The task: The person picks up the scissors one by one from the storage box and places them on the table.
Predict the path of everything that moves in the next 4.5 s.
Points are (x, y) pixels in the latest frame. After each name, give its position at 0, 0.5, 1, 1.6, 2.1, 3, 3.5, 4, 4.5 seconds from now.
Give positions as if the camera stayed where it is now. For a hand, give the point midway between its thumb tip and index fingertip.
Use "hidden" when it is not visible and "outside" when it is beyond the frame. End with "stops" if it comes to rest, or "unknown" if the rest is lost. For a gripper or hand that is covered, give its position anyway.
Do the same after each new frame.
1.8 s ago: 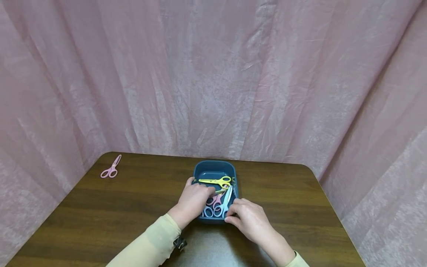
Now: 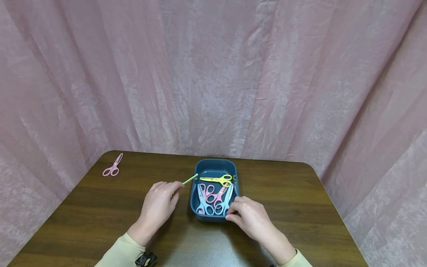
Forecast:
green scissors: (184, 183) (171, 188) (165, 191) (168, 192) (168, 195) (167, 199) (166, 198) (166, 195) (160, 188)
left hand: (180, 188) (166, 194) (160, 195) (164, 197) (171, 204) (168, 216) (169, 218) (167, 215) (164, 205)

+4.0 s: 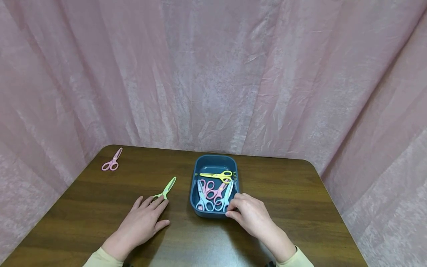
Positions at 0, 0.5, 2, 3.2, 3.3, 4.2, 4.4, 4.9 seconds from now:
green scissors: (165, 191) (159, 184) (141, 164) (132, 159) stops
left hand: (167, 211) (164, 201) (147, 176) (140, 170) stops

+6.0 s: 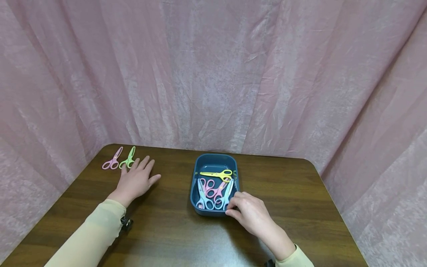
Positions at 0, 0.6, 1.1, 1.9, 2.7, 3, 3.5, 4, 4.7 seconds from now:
blue scissors: (203, 196) (203, 196) (203, 196) (203, 196) (205, 196) (206, 195) (206, 190) (208, 186) (210, 185)
left hand: (156, 167) (171, 175) (189, 181) (208, 190) (212, 194) stops

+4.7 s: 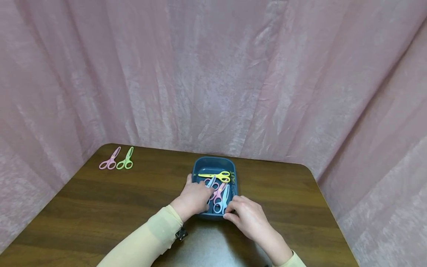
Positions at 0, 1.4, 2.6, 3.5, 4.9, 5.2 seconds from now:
blue scissors: (209, 187) (208, 183) (194, 180) (177, 179) (165, 187) (165, 187)
left hand: (210, 199) (208, 195) (195, 192) (178, 190) (166, 198) (166, 198)

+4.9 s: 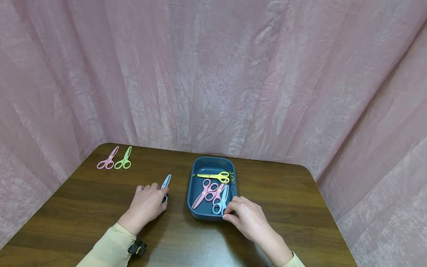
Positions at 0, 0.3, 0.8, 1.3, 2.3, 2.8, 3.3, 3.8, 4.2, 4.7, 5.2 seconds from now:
blue scissors: (163, 188) (164, 188) (164, 188) (163, 189) (162, 184) (160, 177) (158, 172) (155, 169) (153, 167) (150, 164) (146, 162)
left hand: (165, 198) (164, 198) (166, 199) (166, 205) (167, 199) (164, 190) (162, 186) (159, 182) (157, 179) (155, 176) (152, 172)

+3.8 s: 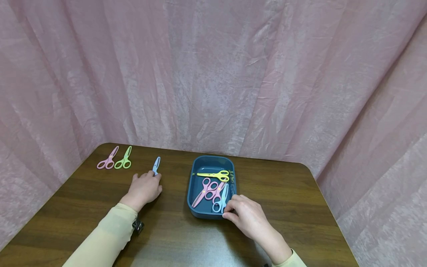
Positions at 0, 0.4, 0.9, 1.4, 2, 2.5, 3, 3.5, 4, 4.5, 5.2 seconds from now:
blue scissors: (155, 168) (153, 166) (150, 164) (146, 161) (143, 159) stops
left hand: (159, 181) (157, 179) (155, 175) (152, 171) (149, 168) (147, 168) (146, 167) (147, 167) (157, 167) (165, 170) (175, 173)

